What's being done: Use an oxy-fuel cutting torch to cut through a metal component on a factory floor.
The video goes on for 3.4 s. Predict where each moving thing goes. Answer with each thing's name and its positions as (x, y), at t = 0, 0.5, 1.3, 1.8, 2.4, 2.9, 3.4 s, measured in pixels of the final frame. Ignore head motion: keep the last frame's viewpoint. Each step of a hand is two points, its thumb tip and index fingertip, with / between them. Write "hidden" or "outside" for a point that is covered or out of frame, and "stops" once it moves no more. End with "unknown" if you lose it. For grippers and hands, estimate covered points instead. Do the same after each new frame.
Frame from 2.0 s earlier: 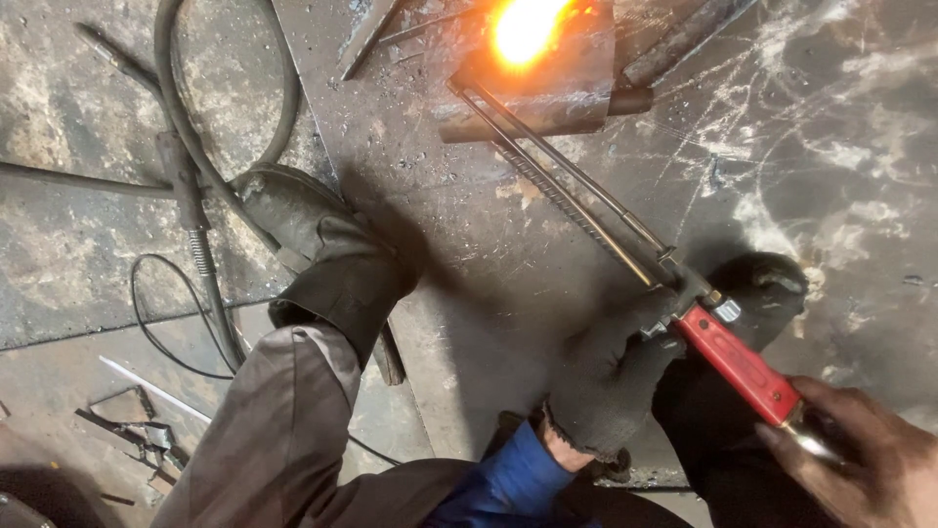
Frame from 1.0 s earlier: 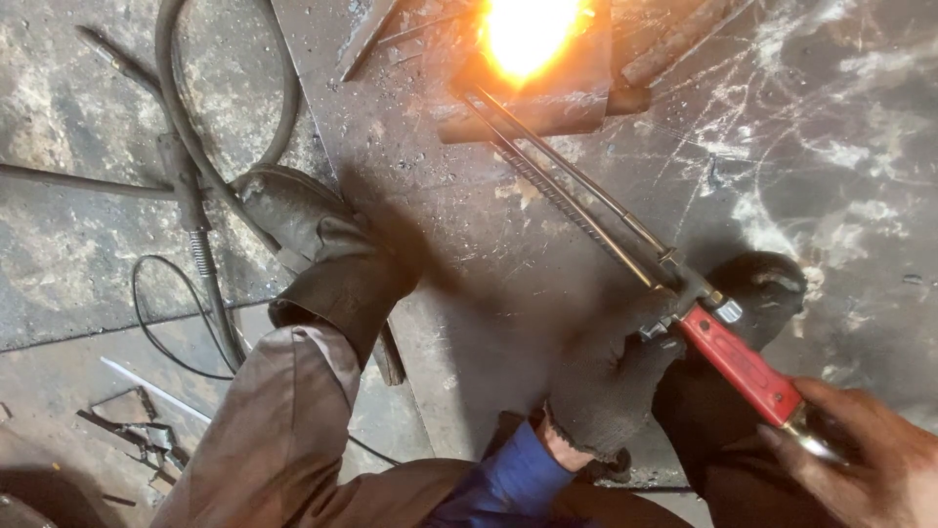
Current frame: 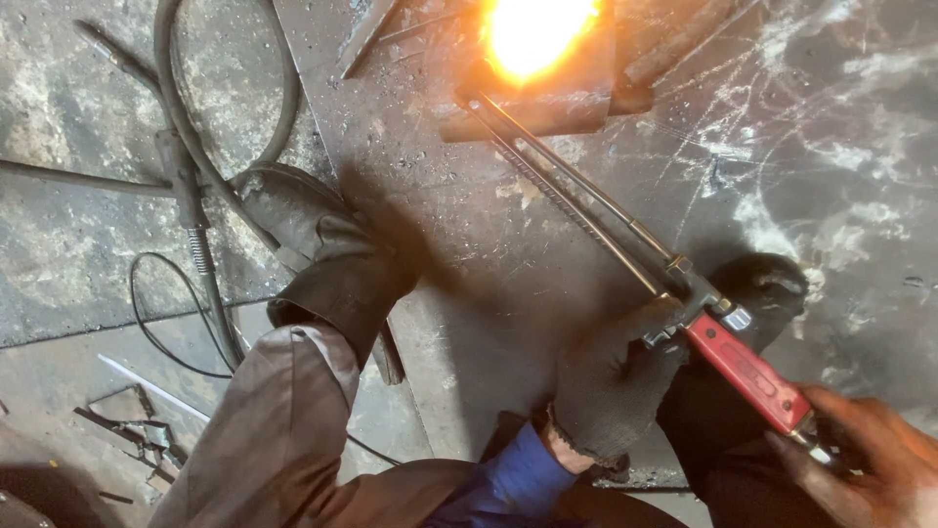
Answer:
cutting torch with red handle: (695, 304) (699, 306) (706, 305) (710, 303) (709, 300) (712, 302) (717, 303)
left hand: (677, 352)/(676, 308) (681, 352)/(694, 306) (686, 358)/(697, 308) (689, 358)/(702, 307) (690, 355)/(703, 302) (692, 363)/(709, 305) (703, 412)/(720, 334)
right hand: (784, 455)/(800, 394) (785, 458)/(797, 400) (786, 458)/(806, 403) (786, 457)/(805, 402) (786, 455)/(800, 400) (781, 454)/(804, 404) (795, 427)/(829, 375)

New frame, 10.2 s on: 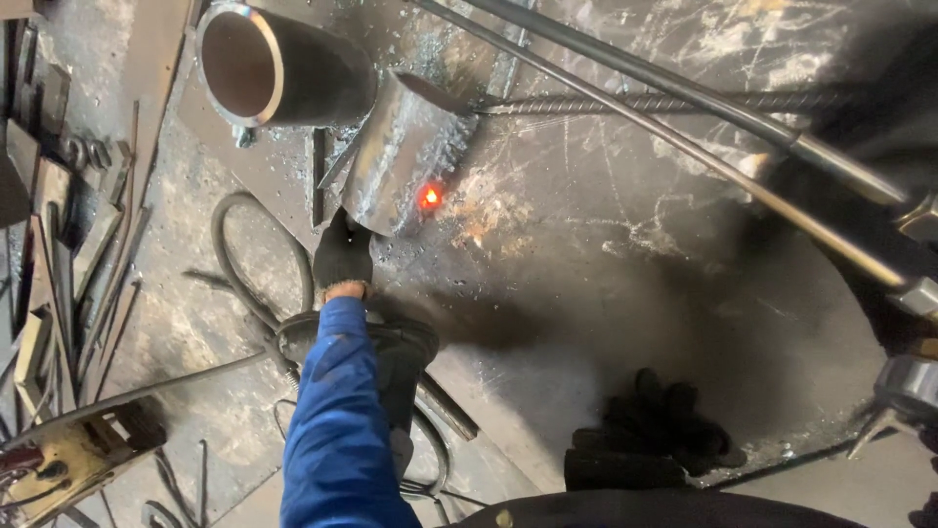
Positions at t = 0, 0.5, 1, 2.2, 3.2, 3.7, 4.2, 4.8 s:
cutting torch with red handle: hidden hidden (725, 114) (597, 218) (590, 215) (595, 221) stops
curved steel workpiece: (409, 153) (411, 131) stops
left hand: (359, 220)/(350, 209) (364, 256)/(341, 237) (366, 392)/(333, 326) (581, 244)/(586, 185) (583, 239)/(581, 183) (589, 241)/(584, 181) (589, 254)/(592, 189) (590, 257)/(596, 195)

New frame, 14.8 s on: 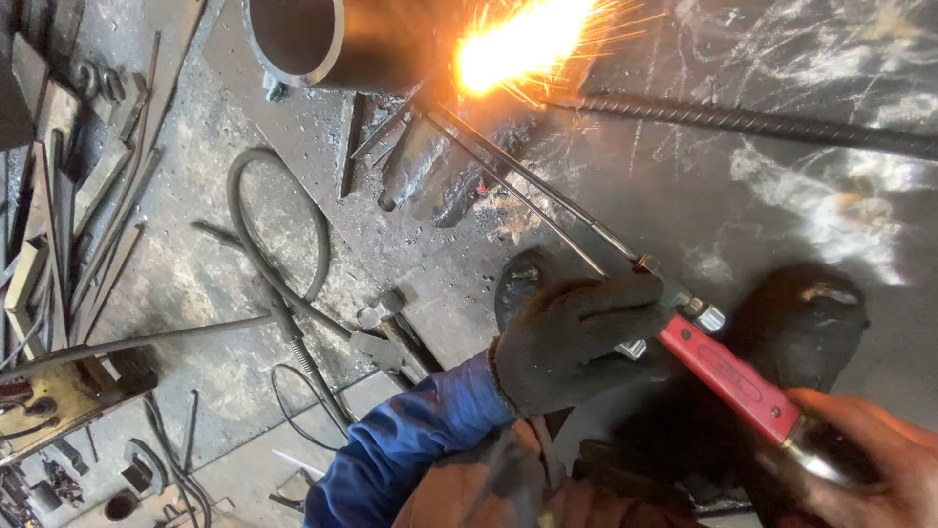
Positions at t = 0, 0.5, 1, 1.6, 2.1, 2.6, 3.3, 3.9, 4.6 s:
cutting torch with red handle: (654, 302) (656, 305) (654, 305) (656, 310) (660, 312) (660, 316) stops
left hand: (644, 370)/(656, 316) (649, 370)/(657, 320) (647, 374)/(657, 313) (654, 377)/(657, 319) (655, 383)/(657, 320) (659, 388)/(661, 324) (659, 392)/(664, 326) stops
right hand: (783, 484)/(792, 402) (779, 483)/(798, 404) (779, 487)/(794, 408) (784, 492)/(801, 409) (782, 493)/(796, 414) (790, 501)/(800, 417) (781, 497)/(797, 421) (778, 497)/(801, 427) (787, 508)/(799, 427)

